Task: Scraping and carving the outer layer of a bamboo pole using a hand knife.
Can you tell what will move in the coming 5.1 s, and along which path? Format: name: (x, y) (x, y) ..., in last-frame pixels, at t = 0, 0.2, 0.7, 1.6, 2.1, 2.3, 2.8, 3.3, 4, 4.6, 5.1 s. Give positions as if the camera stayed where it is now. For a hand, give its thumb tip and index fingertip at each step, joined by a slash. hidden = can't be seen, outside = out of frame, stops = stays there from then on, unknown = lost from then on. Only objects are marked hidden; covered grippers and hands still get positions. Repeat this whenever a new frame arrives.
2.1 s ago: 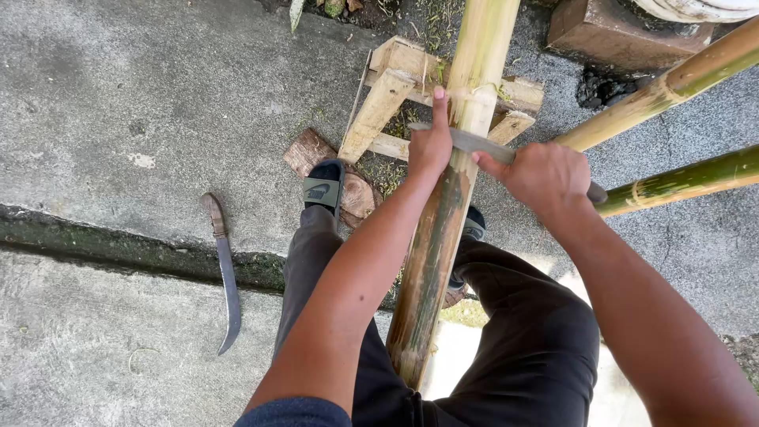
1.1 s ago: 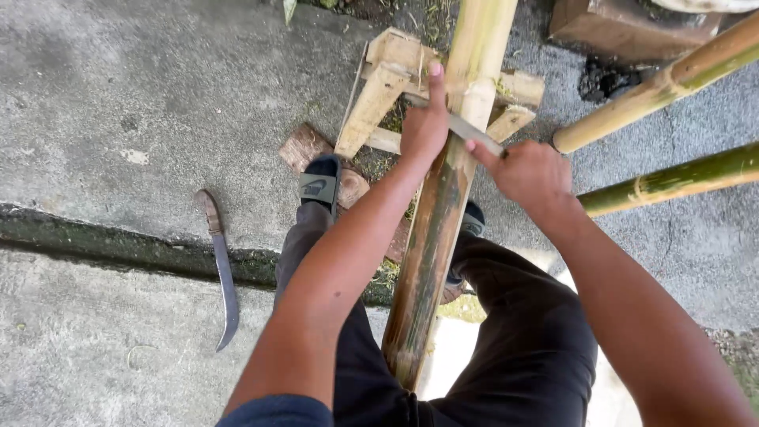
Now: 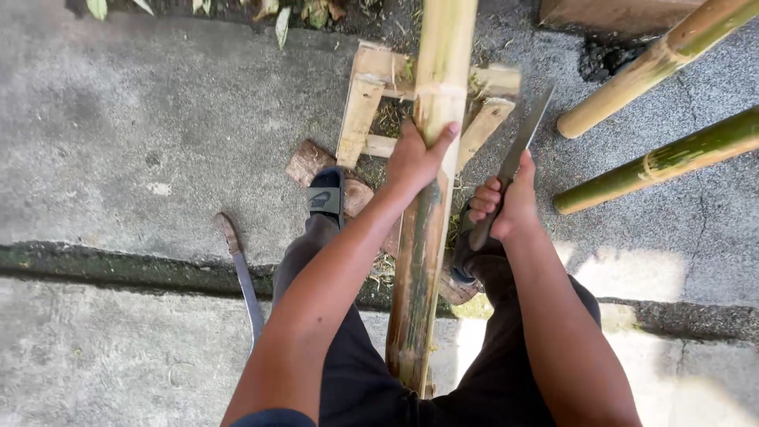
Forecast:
straight knife with dark handle: (512, 160) (521, 145) (484, 143) (456, 160) (458, 148) (458, 125) (461, 100) (464, 151) (463, 130) (465, 124) (470, 94)
partly scraped bamboo pole: (431, 190) (428, 185) (437, 172) stops
left hand: (452, 124)/(422, 127) (423, 99)/(426, 126) (394, 169)/(415, 193) (377, 123)/(407, 155) (379, 109)/(415, 142) (378, 88)/(412, 121) (372, 51)/(409, 90) (373, 104)/(400, 132) (383, 97)/(414, 130) (380, 87)/(413, 121) (379, 58)/(414, 93)
right hand: (533, 148)/(504, 189) (543, 138)/(508, 176) (486, 153)/(495, 196) (412, 176)/(475, 184) (417, 161)/(479, 166) (419, 143)/(485, 154) (424, 114)/(490, 122) (433, 164)/(492, 186) (427, 147)/(491, 162) (424, 139)/(489, 155) (431, 110)/(494, 124)

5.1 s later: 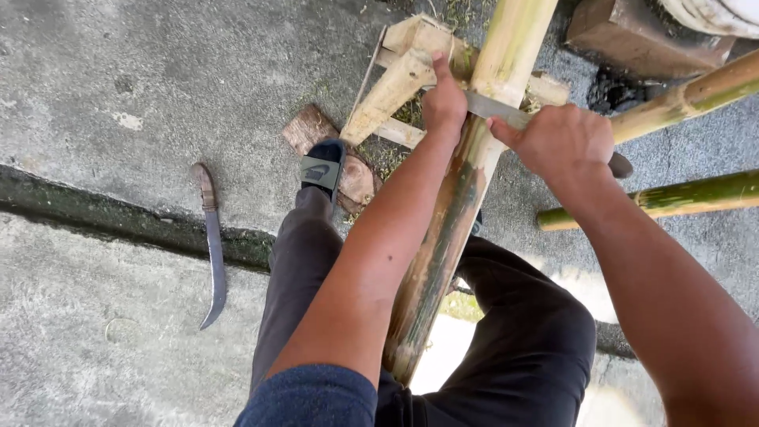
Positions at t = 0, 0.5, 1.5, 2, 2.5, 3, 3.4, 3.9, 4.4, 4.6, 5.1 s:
straight knife with dark handle: (524, 121) (493, 138) (512, 124) (516, 135) (489, 153) (520, 104) (543, 110) (499, 163) (488, 172) stops
left hand: (437, 58)/(452, 101) (454, 49)/(476, 102) (461, 25)/(471, 78) (445, 66)/(455, 110) (461, 74)/(473, 119) (459, 40)/(472, 90) (503, 94)/(457, 67) (438, 141)/(449, 167) (416, 116)/(444, 145) (412, 117)/(440, 142) (410, 118)/(436, 141)
right hand: (492, 130)/(549, 159) (483, 142)/(510, 189) (490, 124)/(526, 167) (493, 144)/(545, 178) (481, 159)/(504, 193) (502, 115)/(549, 139) (558, 112)/(526, 158) (491, 171)/(520, 204) (453, 182)/(512, 206) stops

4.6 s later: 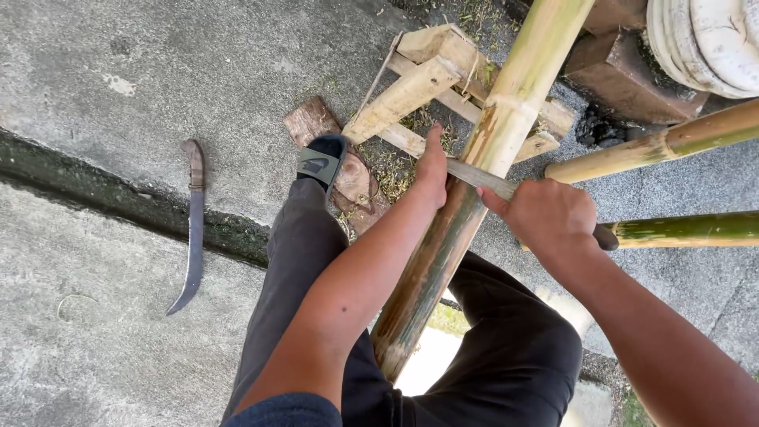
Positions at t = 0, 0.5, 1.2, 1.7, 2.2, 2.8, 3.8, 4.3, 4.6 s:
straight knife with dark handle: (508, 190) (506, 188) (517, 161) (527, 147) (536, 137) (523, 108) (525, 185) (539, 174) (539, 155)
left hand: (437, 127)/(457, 155) (434, 127)/(453, 153) (441, 104)/(454, 130) (436, 83)/(458, 114) (436, 69)/(463, 103) (450, 77)/(476, 96) (455, 118)/(475, 163) (461, 104)/(475, 153) (468, 86)/(485, 142)
right hand: (480, 196)/(533, 223) (480, 195)/(533, 226) (491, 167)/(547, 195) (504, 157)/(559, 188) (511, 146)/(564, 176) (526, 118)/(536, 174) (495, 189)/(551, 218) (508, 178)/(566, 211) (513, 163)/(569, 199)

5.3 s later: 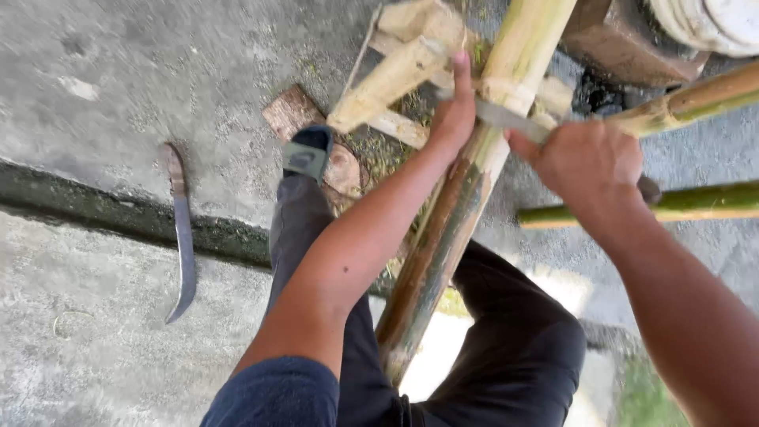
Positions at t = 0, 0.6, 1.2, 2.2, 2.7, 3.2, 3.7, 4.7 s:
straight knife with dark handle: (538, 133) (550, 120) (557, 183) (519, 153) (524, 142) (526, 124) (531, 111) (524, 111)
left hand: (460, 63)/(487, 115) (466, 38)/(495, 95) (451, 80)/(464, 98) (443, 98)/(474, 144) (447, 83)/(470, 129) (448, 66)/(475, 99) (447, 51)/(479, 90) (447, 48)/(482, 96)
right hand: (515, 145)/(573, 182) (522, 131)/(578, 171) (576, 191)/(530, 220) (485, 163)/(556, 194) (486, 151)/(553, 177) (494, 136)/(562, 170) (492, 121)/(558, 153) (487, 116)/(554, 148)

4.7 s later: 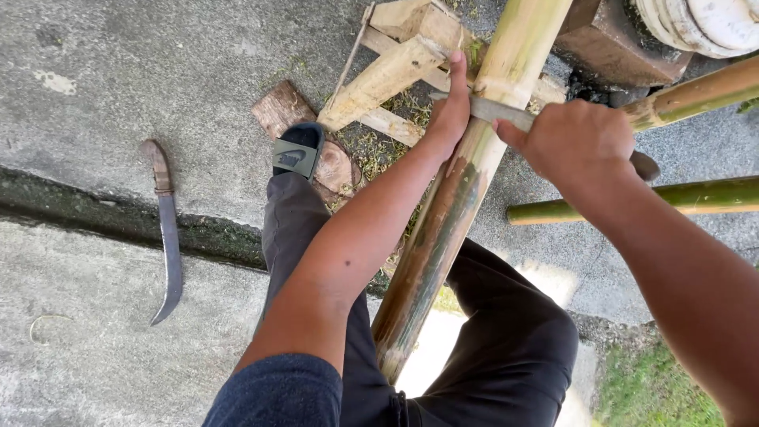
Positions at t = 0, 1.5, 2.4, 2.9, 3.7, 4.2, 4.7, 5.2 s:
straight knife with dark handle: (530, 122) (540, 120) (518, 163) (540, 129) (538, 122) (523, 147) (542, 120) (479, 193)
left hand: (456, 58)/(485, 105) (470, 57)/(484, 94) (445, 105)/(478, 146) (459, 54)/(480, 96) (453, 58)/(468, 86) (448, 104)/(469, 133) (444, 66)/(466, 83) (428, 127)/(449, 173)
right hand: (497, 126)/(561, 159) (516, 130)/(574, 165) (483, 169)/(545, 197) (510, 137)/(569, 180) (505, 131)/(572, 167) (488, 159)/(557, 184) (519, 136)/(583, 167) (463, 202)/(501, 225)

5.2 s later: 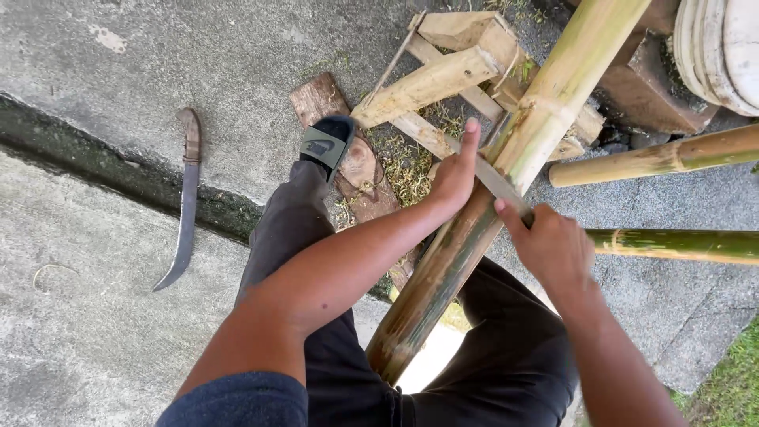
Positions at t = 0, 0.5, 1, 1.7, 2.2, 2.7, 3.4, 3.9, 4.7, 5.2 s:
straight knife with dark handle: (514, 199) (519, 178) (538, 154) (540, 159) (549, 169) (554, 154) (567, 154) (567, 222) (539, 224) (542, 236)
partly scraped bamboo pole: (492, 197) (492, 197) (492, 197) (492, 197) (492, 197) (492, 197) (492, 197) (492, 197) (520, 225) (542, 230)
left hand: (474, 129)/(482, 178) (467, 131)/(480, 162) (471, 104)/(497, 139) (484, 110)/(504, 141) (489, 125)/(503, 153) (499, 108)/(519, 143) (507, 109)/(519, 126) (500, 118)/(500, 141) (502, 286)/(520, 238) (539, 242)/(502, 224)
right hand: (499, 206)/(531, 233) (497, 187)/(547, 206) (512, 157)/(575, 194) (514, 166)/(575, 201) (522, 174)/(582, 210) (529, 162)/(589, 197) (559, 158)/(573, 213) (574, 234)/(536, 256) (530, 229)/(502, 237) (597, 236)/(591, 237)

